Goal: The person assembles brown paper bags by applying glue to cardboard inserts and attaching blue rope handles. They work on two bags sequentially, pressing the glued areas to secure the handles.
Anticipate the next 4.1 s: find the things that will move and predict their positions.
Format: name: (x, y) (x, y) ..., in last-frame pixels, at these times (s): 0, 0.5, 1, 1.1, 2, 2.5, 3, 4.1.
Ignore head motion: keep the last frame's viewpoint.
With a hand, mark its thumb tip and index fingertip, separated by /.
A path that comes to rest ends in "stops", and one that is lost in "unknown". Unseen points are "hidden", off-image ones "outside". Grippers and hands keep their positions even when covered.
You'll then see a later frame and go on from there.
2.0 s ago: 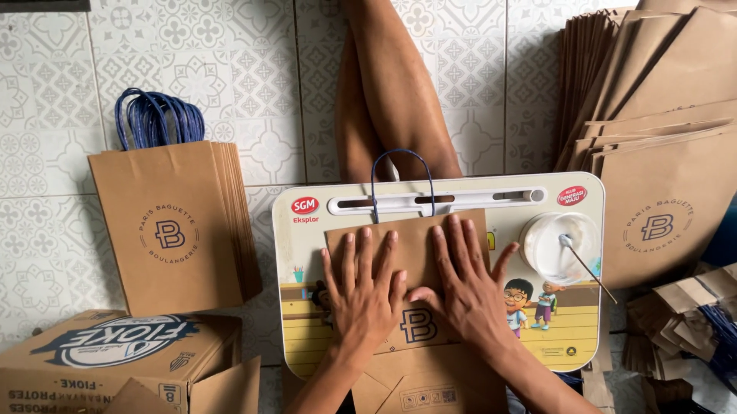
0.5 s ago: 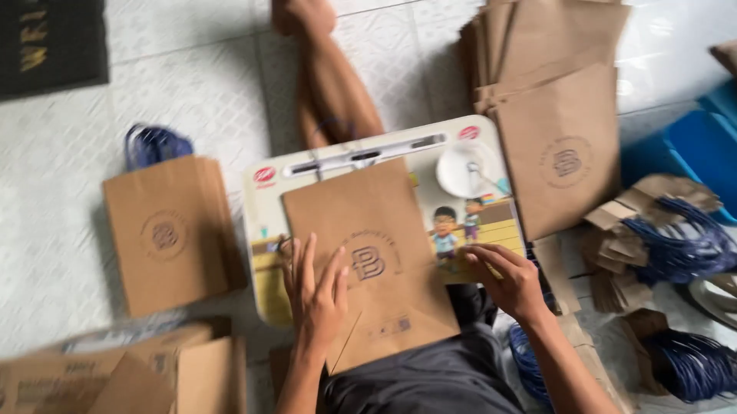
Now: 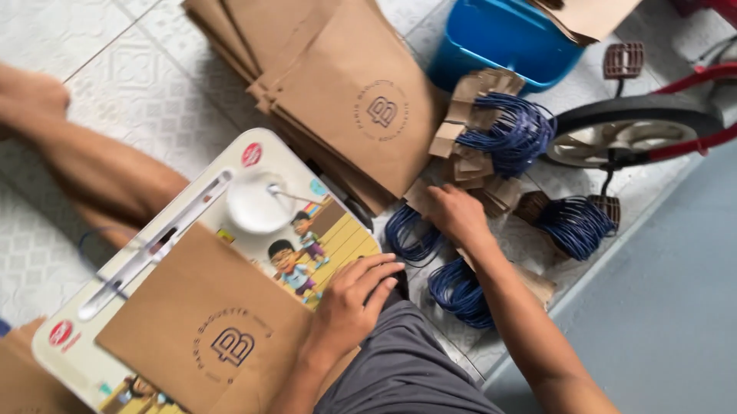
blue rope handle with cardboard strip: (424, 205) (423, 201) (373, 255) (342, 268) (187, 218) (186, 220) (186, 219) (184, 238)
thin glue brush: (295, 197) (295, 197) (295, 197) (295, 197) (289, 188) (273, 175) (270, 165) (279, 186)
left hand: (391, 283)/(401, 269) (400, 234)/(405, 217) (302, 346)/(324, 248) (243, 372)/(298, 257) (175, 239)/(185, 233) (171, 241)/(184, 231) (170, 237)/(185, 226) (168, 267)/(168, 236)
right hand: (426, 220)/(428, 191) (427, 214)/(428, 188) (372, 250)/(381, 223) (339, 255)/(360, 240) (296, 197)/(296, 197) (273, 180)/(275, 180) (266, 166)/(272, 168) (283, 192)/(292, 193)

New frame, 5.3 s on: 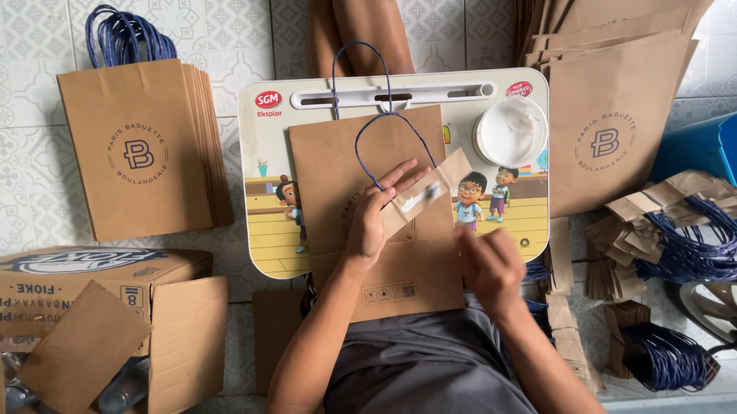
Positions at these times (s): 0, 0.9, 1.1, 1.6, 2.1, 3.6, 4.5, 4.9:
thin glue brush: (451, 219) (472, 199) (418, 236) (437, 222) (416, 237) (457, 220) (480, 196) (464, 215)
right hand: (459, 239)/(455, 238) (481, 213)/(479, 216) (439, 247)/(437, 247) (452, 238)/(451, 236) (440, 247)/(436, 247) (479, 229)/(476, 229) (490, 211)/(488, 211) (475, 232)/(472, 233)

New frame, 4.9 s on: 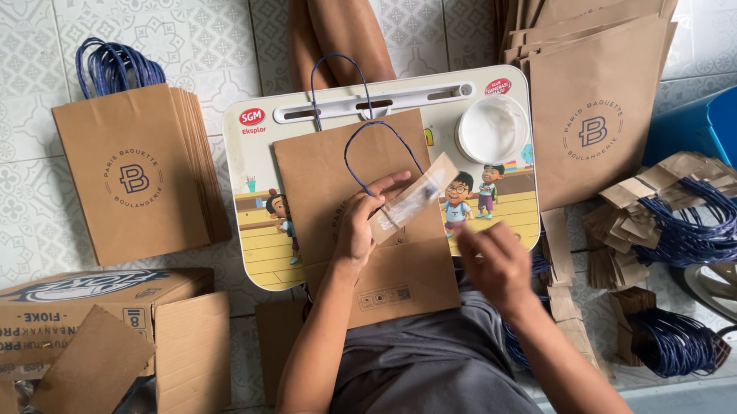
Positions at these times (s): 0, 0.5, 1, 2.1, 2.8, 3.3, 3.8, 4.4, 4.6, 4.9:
thin glue brush: (450, 217) (443, 226) (456, 205) (448, 214) (418, 236) (425, 232) (434, 231) (454, 208) (449, 214) (454, 218)
right hand: (462, 233)/(458, 234) (460, 232)/(459, 233) (470, 221)/(468, 221) (457, 229)/(455, 228) (433, 249)/(431, 252) (435, 248)/(434, 246) (451, 236)/(449, 236) (472, 216)/(470, 216) (470, 220)/(469, 222) (472, 225)/(472, 227)

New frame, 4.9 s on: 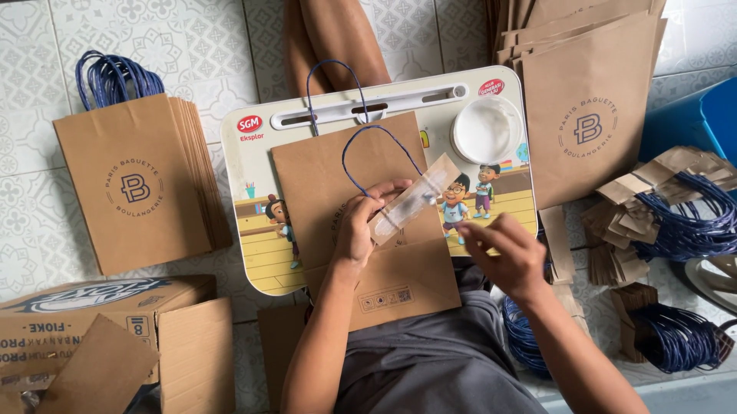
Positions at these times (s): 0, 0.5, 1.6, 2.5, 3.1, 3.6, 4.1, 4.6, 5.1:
brown paper bag with logo: (363, 221) (363, 221) (363, 221) (355, 248) (313, 279) (374, 239) (376, 237) (377, 232) (367, 209)
blue rope handle with cardboard strip: (413, 199) (400, 191) (482, 237) (470, 240) (486, 236) (558, 227) (554, 186) (536, 45) (521, 31)
thin glue brush: (454, 219) (524, 142) (520, 147) stops
left hand: (380, 202)/(403, 182) (359, 200)/(387, 180) (344, 256)/(350, 211) (308, 263)/(282, 229) (320, 256)/(297, 161) (398, 207)/(385, 158) (366, 203)/(340, 168) (348, 152)/(328, 135) (346, 146)/(338, 145)
right hand: (471, 226)/(471, 227) (525, 159)/(545, 135) (491, 276)/(462, 226) (471, 268)/(454, 222) (494, 258)/(477, 215) (560, 255)/(546, 207) (550, 223)/(522, 172) (527, 80)/(505, 68) (523, 45)/(517, 30)

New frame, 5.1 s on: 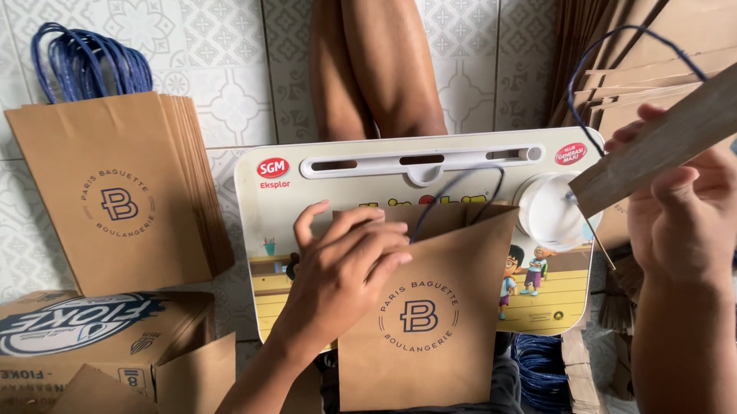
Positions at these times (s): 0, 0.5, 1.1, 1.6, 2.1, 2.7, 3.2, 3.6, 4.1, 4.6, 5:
brown paper bag with logo: (418, 314) (417, 285) (412, 280) (410, 281) (407, 277) (405, 271) (406, 266) (400, 254) (395, 248) (398, 247) (404, 248)
blue rope handle with cardboard strip: (666, 138) (594, 120) (443, 185) (435, 195) (427, 210) (424, 199) (424, 198) (415, 189) (409, 184) stops
left hand: (405, 248)/(397, 250) (389, 252)/(388, 275) (381, 260)/(394, 279) (377, 255)/(359, 267) (389, 252)/(360, 245) (387, 242)/(354, 240) (387, 221)/(374, 209) (371, 207)/(378, 204) (377, 206)/(377, 203) (380, 209)/(378, 206) (381, 211)/(386, 204)
right hand: (677, 175)/(649, 120) (542, 197)/(559, 117) (427, 224)/(437, 162) (438, 206)/(442, 174) (444, 222)/(422, 187) (484, 193)/(444, 173) (455, 181)/(458, 168) (460, 175)/(442, 165) (450, 158)/(450, 110) (438, 143)/(443, 110) (443, 136)/(436, 119)

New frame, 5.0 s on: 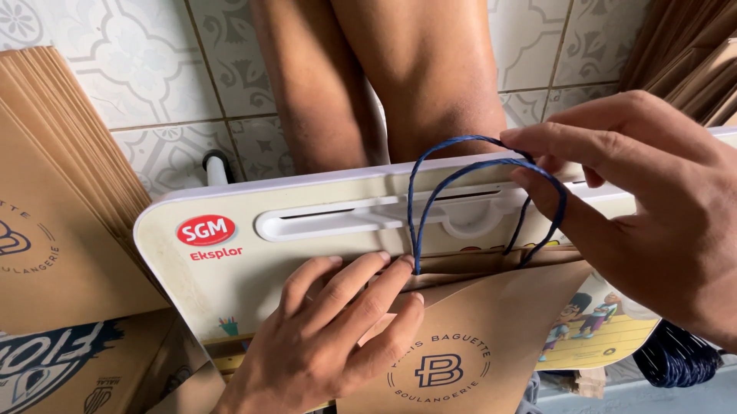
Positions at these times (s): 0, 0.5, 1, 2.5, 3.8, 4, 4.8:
brown paper bag with logo: (440, 360) (440, 360) (439, 361) (441, 359) (437, 338) stops
blue rope handle with cardboard strip: (463, 263) (463, 263) (461, 264) (466, 260) (438, 251) stops
left hand: (404, 311)/(413, 299) (406, 308)/(415, 303) (402, 307)/(414, 302) (414, 298)/(429, 283) (445, 355)/(431, 302) (449, 383)/(428, 339) (413, 372)/(405, 334)
right hand: (517, 166)/(511, 135) (514, 169)/(514, 138) (554, 174)/(545, 140) (563, 265)/(514, 266) (441, 360)/(489, 297) (442, 391)/(497, 327) (385, 405)/(425, 324)

